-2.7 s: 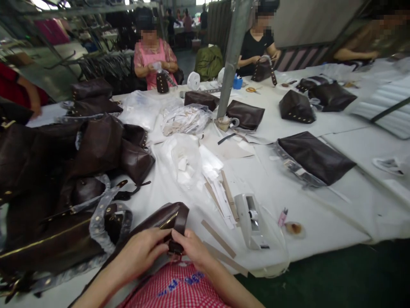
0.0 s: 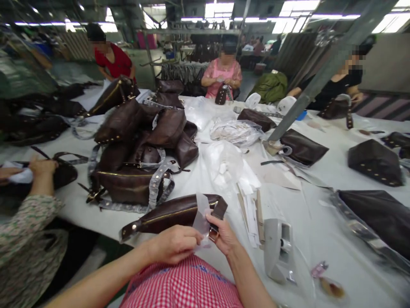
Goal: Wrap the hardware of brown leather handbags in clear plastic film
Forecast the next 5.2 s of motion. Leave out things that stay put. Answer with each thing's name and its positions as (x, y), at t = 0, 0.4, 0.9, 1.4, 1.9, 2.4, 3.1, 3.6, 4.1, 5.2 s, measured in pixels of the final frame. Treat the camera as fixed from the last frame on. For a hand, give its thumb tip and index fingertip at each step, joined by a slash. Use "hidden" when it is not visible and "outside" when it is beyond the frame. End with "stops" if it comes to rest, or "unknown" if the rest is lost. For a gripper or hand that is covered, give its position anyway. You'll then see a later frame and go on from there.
small clear plastic sleeve: (202, 218) (200, 237) (194, 238) (197, 230) (200, 230) (202, 233) (201, 241) (200, 252) (205, 253) (204, 255)
left hand: (197, 255)/(190, 259) (193, 217)/(197, 224) (196, 218)/(197, 222) (194, 228)/(193, 231) (202, 230)/(197, 235) (205, 230)/(195, 232) (202, 241)/(196, 241) (202, 249)/(195, 249) (207, 250)/(197, 247) (206, 249)/(198, 247)
right hand: (206, 215)/(207, 213) (203, 228)/(205, 222) (208, 225)/(206, 218) (212, 224)/(212, 212) (206, 226)/(208, 212) (209, 227)/(209, 213) (214, 237)/(214, 215) (213, 234)/(215, 215) (212, 231)/(216, 208) (210, 231)/(215, 211)

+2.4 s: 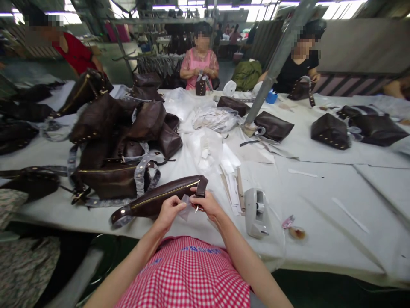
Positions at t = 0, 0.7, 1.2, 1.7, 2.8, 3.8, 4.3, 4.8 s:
small clear plastic sleeve: (185, 207) (185, 214) (184, 222) stops
left hand: (187, 204)/(180, 208) (185, 213)/(181, 215) (186, 220)/(180, 221) (190, 219)/(182, 219) (189, 218)/(183, 219) (188, 212)/(188, 211) stops

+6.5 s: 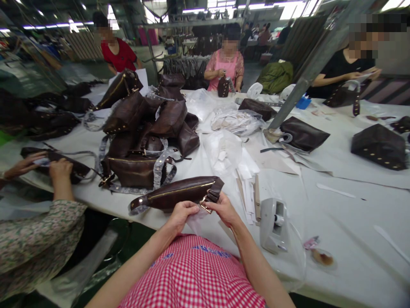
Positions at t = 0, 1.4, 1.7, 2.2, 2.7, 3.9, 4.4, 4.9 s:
small clear plastic sleeve: (196, 218) (199, 218) (199, 216) (200, 214) (201, 214) (203, 213) (205, 212) (207, 208)
left hand: (201, 209)/(198, 209) (205, 206)/(204, 206) (206, 204)/(205, 205) (207, 201)/(206, 202) (210, 205)/(211, 205) (210, 208)/(211, 206) (212, 210)/(207, 202) (211, 208)/(205, 200)
right hand: (205, 204)/(208, 192) (207, 199)/(207, 193) (208, 201)/(207, 193) (207, 204)/(207, 197) (207, 201)/(210, 197) (214, 190)/(211, 195) (213, 192)/(211, 195) (211, 194)/(211, 197)

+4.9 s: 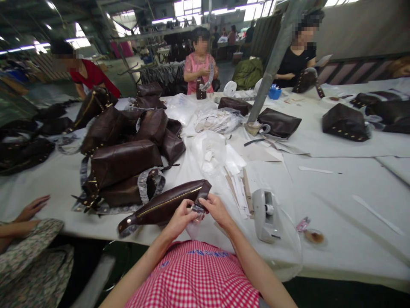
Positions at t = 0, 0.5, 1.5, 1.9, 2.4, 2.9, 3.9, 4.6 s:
left hand: (200, 213)/(194, 207) (198, 220)/(198, 217) (202, 211)/(198, 210) (203, 212)/(199, 210) (203, 213)/(201, 210) (202, 216)/(202, 215) (198, 200)/(200, 206) (204, 203)/(198, 205)
right hand: (199, 199)/(200, 202) (199, 199)/(199, 201) (204, 207)/(207, 211) (203, 206)/(206, 210) (210, 198)/(208, 202) (202, 202)/(200, 201) (210, 209)/(210, 209) (210, 210)/(207, 213)

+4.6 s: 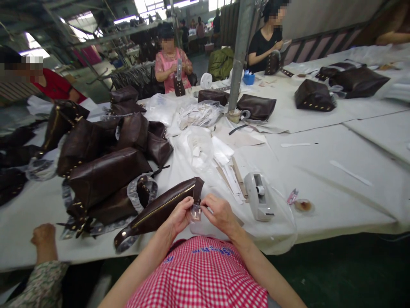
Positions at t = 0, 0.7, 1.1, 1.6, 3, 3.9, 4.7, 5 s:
small clear plastic sleeve: (195, 216) (196, 218) (196, 217) (196, 216) (192, 225) stops
left hand: (197, 201)/(191, 203) (196, 203)/(193, 206) (197, 202)/(193, 204) (197, 204)/(193, 207) (196, 218)/(199, 219) (196, 217)/(200, 220) (196, 219)/(201, 219) (193, 210)/(201, 215)
right hand: (203, 206)/(201, 209) (205, 203)/(204, 208) (203, 209)/(204, 211) (204, 210)/(203, 214) (195, 204)/(198, 206) (194, 211)/(198, 212) (195, 207)/(198, 207) (194, 207)/(199, 209)

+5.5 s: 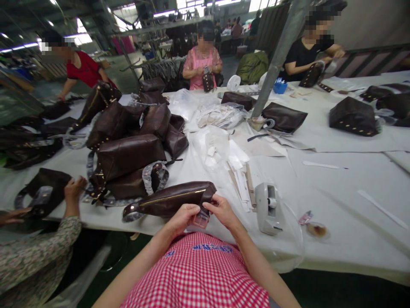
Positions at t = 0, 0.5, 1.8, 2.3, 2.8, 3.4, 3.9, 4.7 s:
brown leather handbag with gold zipper and buckle: (171, 199) (173, 199) (170, 194) (170, 191) (163, 192) (168, 192) stops
small clear plastic sleeve: (201, 221) (204, 215) (201, 211) (197, 206) (186, 194) (204, 163) (202, 165) (195, 165)
left hand: (202, 208)/(206, 214) (207, 203)/(205, 203) (207, 202)/(203, 201) (209, 198)/(208, 197) (200, 183)/(199, 193) (200, 170)/(203, 170) (204, 171)/(206, 175) (201, 174)/(202, 178)
right hand: (203, 204)/(206, 205) (214, 198)/(216, 205) (212, 208)/(213, 212) (209, 199)/(211, 204) (203, 191)/(197, 180) (210, 172)/(206, 176) (209, 174)/(206, 180) (206, 175)/(202, 178)

